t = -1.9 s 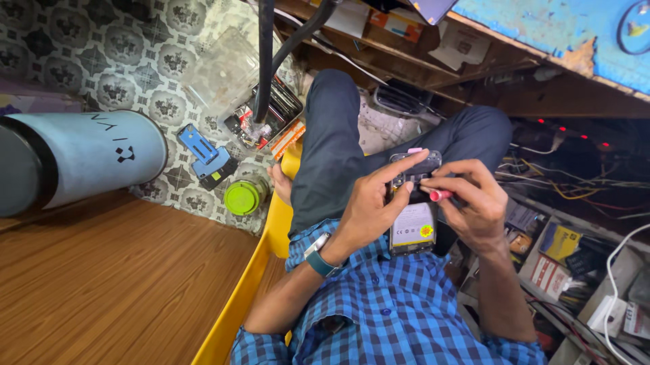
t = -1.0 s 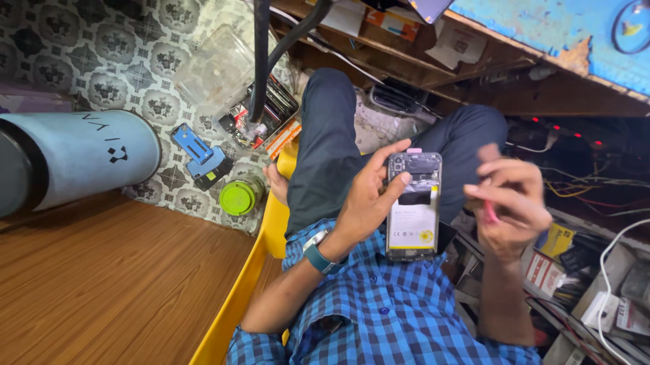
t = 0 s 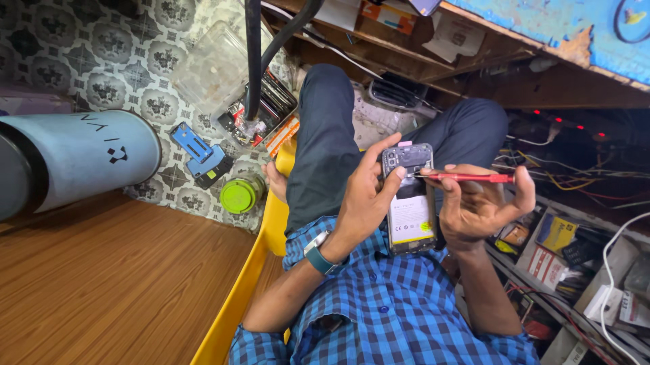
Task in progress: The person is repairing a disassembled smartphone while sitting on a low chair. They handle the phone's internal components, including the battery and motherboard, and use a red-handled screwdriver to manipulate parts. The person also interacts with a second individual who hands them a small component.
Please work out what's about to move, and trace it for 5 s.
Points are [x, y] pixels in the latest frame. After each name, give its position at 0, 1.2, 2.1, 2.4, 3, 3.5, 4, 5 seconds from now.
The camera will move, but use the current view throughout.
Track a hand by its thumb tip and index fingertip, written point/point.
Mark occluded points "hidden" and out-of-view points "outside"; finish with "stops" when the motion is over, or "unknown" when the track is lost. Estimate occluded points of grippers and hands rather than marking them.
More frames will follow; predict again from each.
red-handled screwdriver: [467, 177] [476, 181] outside outside [430, 158] [454, 137] [412, 186] [440, 155]
black motherboard cover plate: [408, 158] [409, 161] [407, 158] [398, 154] [397, 152] [405, 126] [398, 161] [403, 160]
left hand: [403, 171]/[399, 134] [404, 175]/[405, 142] [401, 179]/[402, 141] [393, 177]/[394, 138] [393, 197]/[385, 126] [399, 197]/[382, 123] [384, 166]/[389, 132] [381, 161]/[395, 143]
right hand: [450, 175]/[517, 166] [462, 178]/[540, 183] [613, 1]/outside [576, 5]/outside [419, 182]/[438, 138] [448, 142]/[451, 140] [429, 182]/[428, 172] [423, 164]/[431, 152]

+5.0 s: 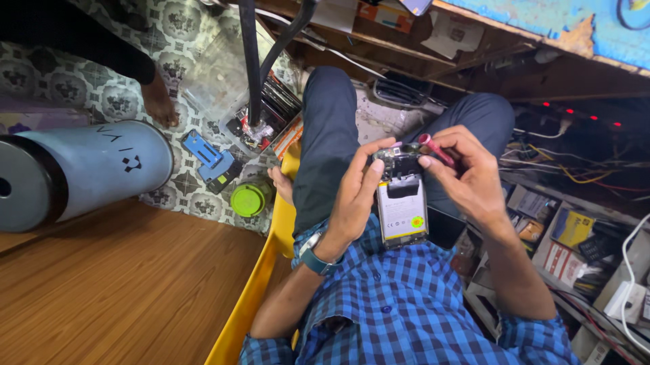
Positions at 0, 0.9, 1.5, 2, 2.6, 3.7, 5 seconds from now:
red-handled screwdriver: [438, 151] [432, 169] [421, 216] [422, 209] [457, 163] [442, 143] [445, 128]
black motherboard cover plate: [400, 158] [408, 177] [405, 188] [400, 188] [406, 187] [410, 190] [406, 186]
left hand: [377, 161]/[392, 142] [373, 165]/[393, 147] [391, 174]/[390, 142] [388, 172]/[384, 141] [392, 174]/[389, 142] [401, 176]/[399, 144] [395, 173]/[393, 141]
right hand: [421, 161]/[429, 149] [418, 181]/[433, 163] [428, 197]/[424, 197] [417, 203]/[413, 188] [441, 167]/[435, 157] [418, 154]/[416, 143] [426, 146]/[420, 136]

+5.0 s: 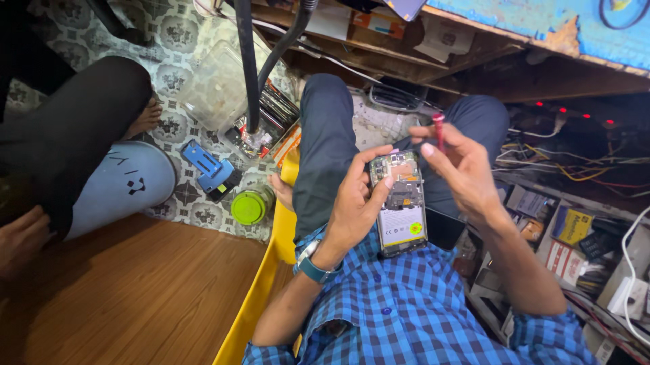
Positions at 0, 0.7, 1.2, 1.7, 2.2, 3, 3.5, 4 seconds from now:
red-handled screwdriver: [440, 135] [430, 199] [416, 196] [427, 180] [457, 164] [445, 160] [443, 165] [442, 167]
black motherboard cover plate: [402, 194] [400, 195] [392, 188] [392, 179] [401, 175] [398, 169] [395, 176] [394, 178]
left hand: [392, 181]/[388, 149] [376, 174]/[385, 150] [376, 173]/[382, 148] [365, 168]/[377, 148] [371, 171]/[388, 151] [383, 178]/[385, 148] [389, 180]/[393, 171] [391, 181]/[393, 172]
right hand: [421, 152]/[415, 143] [424, 187]/[422, 180] [415, 200]/[414, 174] [407, 196]/[420, 169] [427, 175]/[435, 158] [419, 170]/[422, 152] [416, 179]/[416, 165] [415, 179]/[413, 169]

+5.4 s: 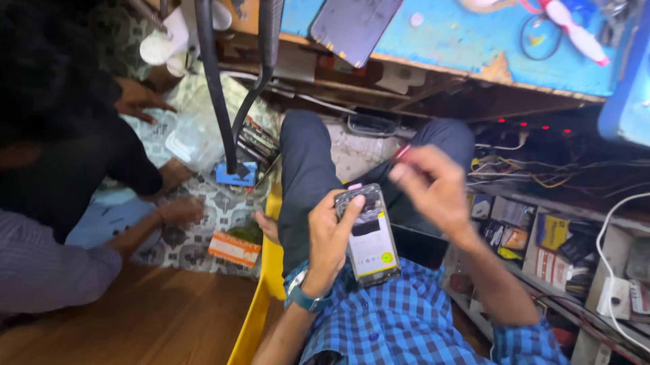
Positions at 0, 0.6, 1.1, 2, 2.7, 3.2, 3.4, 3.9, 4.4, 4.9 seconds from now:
opened smartphone with exposed battery: [368, 234] [370, 233] [373, 233] [380, 238] stops
red-handled screwdriver: [408, 158] [456, 24] [404, 190] [413, 181] [433, 180] [428, 183] [425, 185] [424, 187] [403, 182] [395, 191]
black motherboard cover plate: [362, 200] [362, 197] [367, 199] stops
left hand: [361, 200]/[361, 199] [360, 198]/[362, 188] [369, 201]/[366, 190] [374, 201]/[375, 192] [376, 202]/[372, 193] [375, 202]/[370, 193] [374, 202]/[370, 192] [373, 201]/[370, 191] [372, 199]/[372, 194] [373, 197]/[373, 196]
right hand: [398, 168]/[398, 161] [459, 40]/[466, 36] [399, 187]/[399, 183] [407, 191]/[403, 177] [415, 183]/[472, 169] [410, 185]/[463, 171] [409, 187]/[460, 174] [406, 187]/[458, 178] [389, 189]/[418, 171] [385, 196]/[410, 183]

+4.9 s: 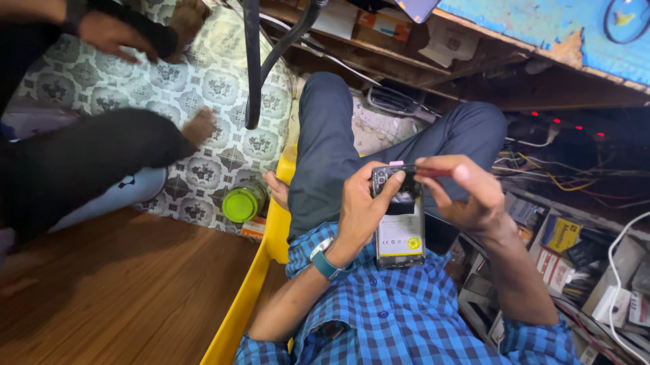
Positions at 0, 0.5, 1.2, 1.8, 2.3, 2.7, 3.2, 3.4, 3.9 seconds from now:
opened smartphone with exposed battery: [399, 216] [402, 220] [404, 207] [407, 202] [413, 200] [406, 212] [393, 194] [391, 192] [392, 182]
red-handled screwdriver: [437, 171] [433, 171] [453, 167] [455, 168] [462, 176] [444, 165] [522, 101] outside outside
black motherboard cover plate: [397, 180] [400, 183] [403, 177] [410, 181] [416, 187] [403, 175] [389, 157] [385, 155] [392, 145]
left hand: [402, 175]/[401, 173] [405, 176]/[402, 177] [408, 177]/[406, 166] [410, 177]/[411, 171] [415, 186]/[417, 175] [403, 171]/[406, 166] [372, 156]/[390, 145] [367, 158]/[384, 144] [377, 165]/[389, 147]
right hand: [419, 176]/[463, 165] [417, 178]/[454, 161] [432, 174]/[428, 169] [427, 177]/[425, 168] [432, 186]/[433, 176] [429, 180]/[421, 166] [493, 105]/[506, 94] [569, 5]/outside outside

